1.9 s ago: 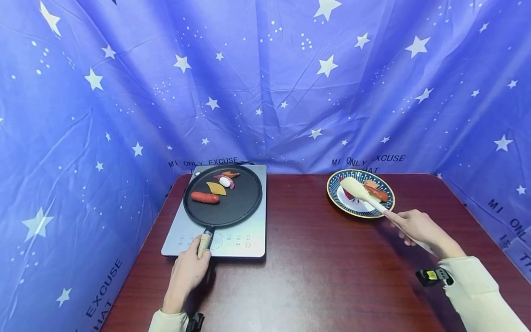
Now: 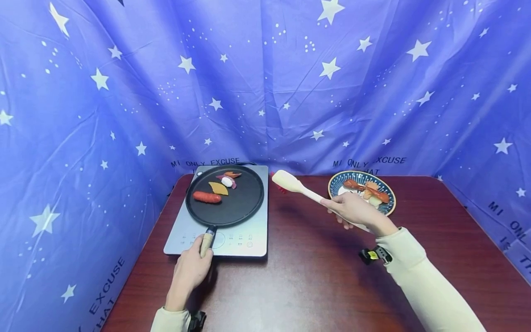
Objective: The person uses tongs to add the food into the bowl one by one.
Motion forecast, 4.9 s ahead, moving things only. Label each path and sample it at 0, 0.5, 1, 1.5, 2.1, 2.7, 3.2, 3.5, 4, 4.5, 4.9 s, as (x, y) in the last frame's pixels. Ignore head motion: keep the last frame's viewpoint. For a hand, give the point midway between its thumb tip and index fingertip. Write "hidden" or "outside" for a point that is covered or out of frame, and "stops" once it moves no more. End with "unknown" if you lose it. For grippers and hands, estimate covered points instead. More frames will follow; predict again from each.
cream and pink kitchen tongs: (320, 199) (303, 202) (294, 199) (278, 206) (266, 212) (257, 213) (251, 214) (250, 214) (244, 214) stops
dark red meat slice: (279, 186) (264, 193) (258, 191) (242, 201) (232, 212) (224, 215) (220, 217) (218, 216) (214, 215) (212, 214) (210, 214)
right hand: (333, 210) (317, 213) (308, 211) (294, 217) (281, 221) (273, 222) (268, 224) (267, 224) (263, 223) (260, 222) (259, 222)

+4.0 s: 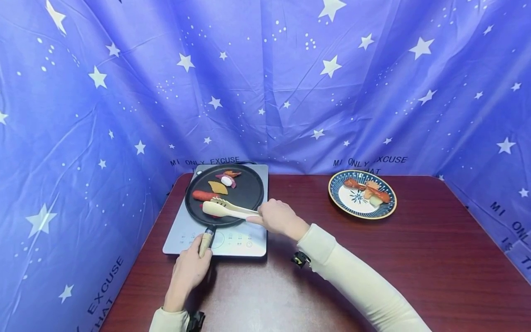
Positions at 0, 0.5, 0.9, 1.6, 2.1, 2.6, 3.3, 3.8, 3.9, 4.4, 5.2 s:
cream and pink kitchen tongs: (243, 214) (240, 213) (239, 212) (247, 205) (281, 192) (311, 192) (352, 191) (373, 192) (375, 192) stops
right hand: (263, 223) (260, 222) (258, 222) (269, 217) (301, 204) (332, 199) (372, 198) (395, 201) (396, 202) (400, 199) (394, 200)

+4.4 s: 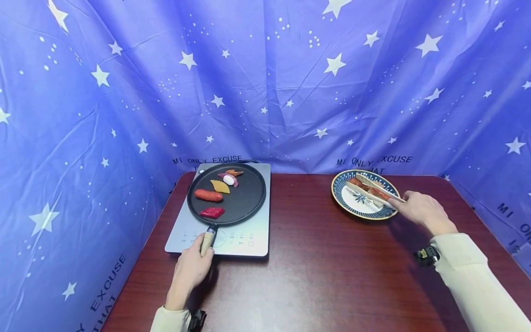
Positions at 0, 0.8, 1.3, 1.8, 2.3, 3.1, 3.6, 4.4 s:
right hand: (404, 199) (398, 201) (395, 205) (394, 204) (394, 205) (393, 213) (392, 215) (388, 216)

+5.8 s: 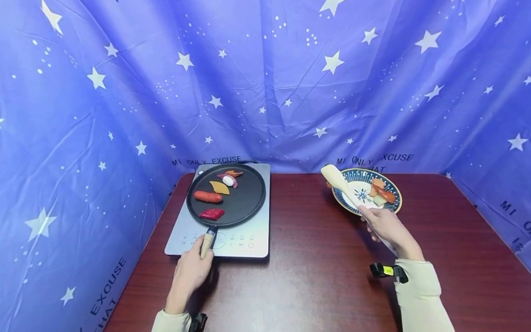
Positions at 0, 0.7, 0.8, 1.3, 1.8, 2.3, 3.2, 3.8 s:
cream and pink kitchen tongs: (357, 204) (343, 205) (340, 206) (330, 208) (321, 211) (309, 210) (289, 206) (279, 204)
toy chicken drumstick: (330, 184) (316, 187) (314, 188) (303, 191) (292, 193) (279, 194) (258, 195) (253, 193)
right hand: (368, 216) (354, 219) (352, 220) (342, 222) (333, 223) (321, 222) (301, 216) (293, 213)

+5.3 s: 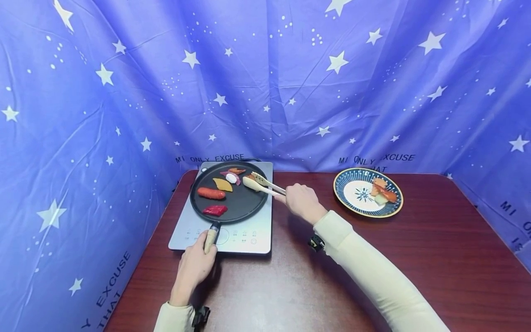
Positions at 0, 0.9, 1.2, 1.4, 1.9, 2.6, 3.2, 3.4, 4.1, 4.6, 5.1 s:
cream and pink kitchen tongs: (276, 192) (270, 188) (269, 187) (268, 187) (269, 186) (289, 185) (324, 190) (336, 191) (371, 199) (396, 201) (412, 206)
right hand: (290, 200) (283, 195) (282, 195) (282, 195) (283, 194) (307, 196) (342, 202) (355, 205) (390, 212) (415, 216) (429, 222)

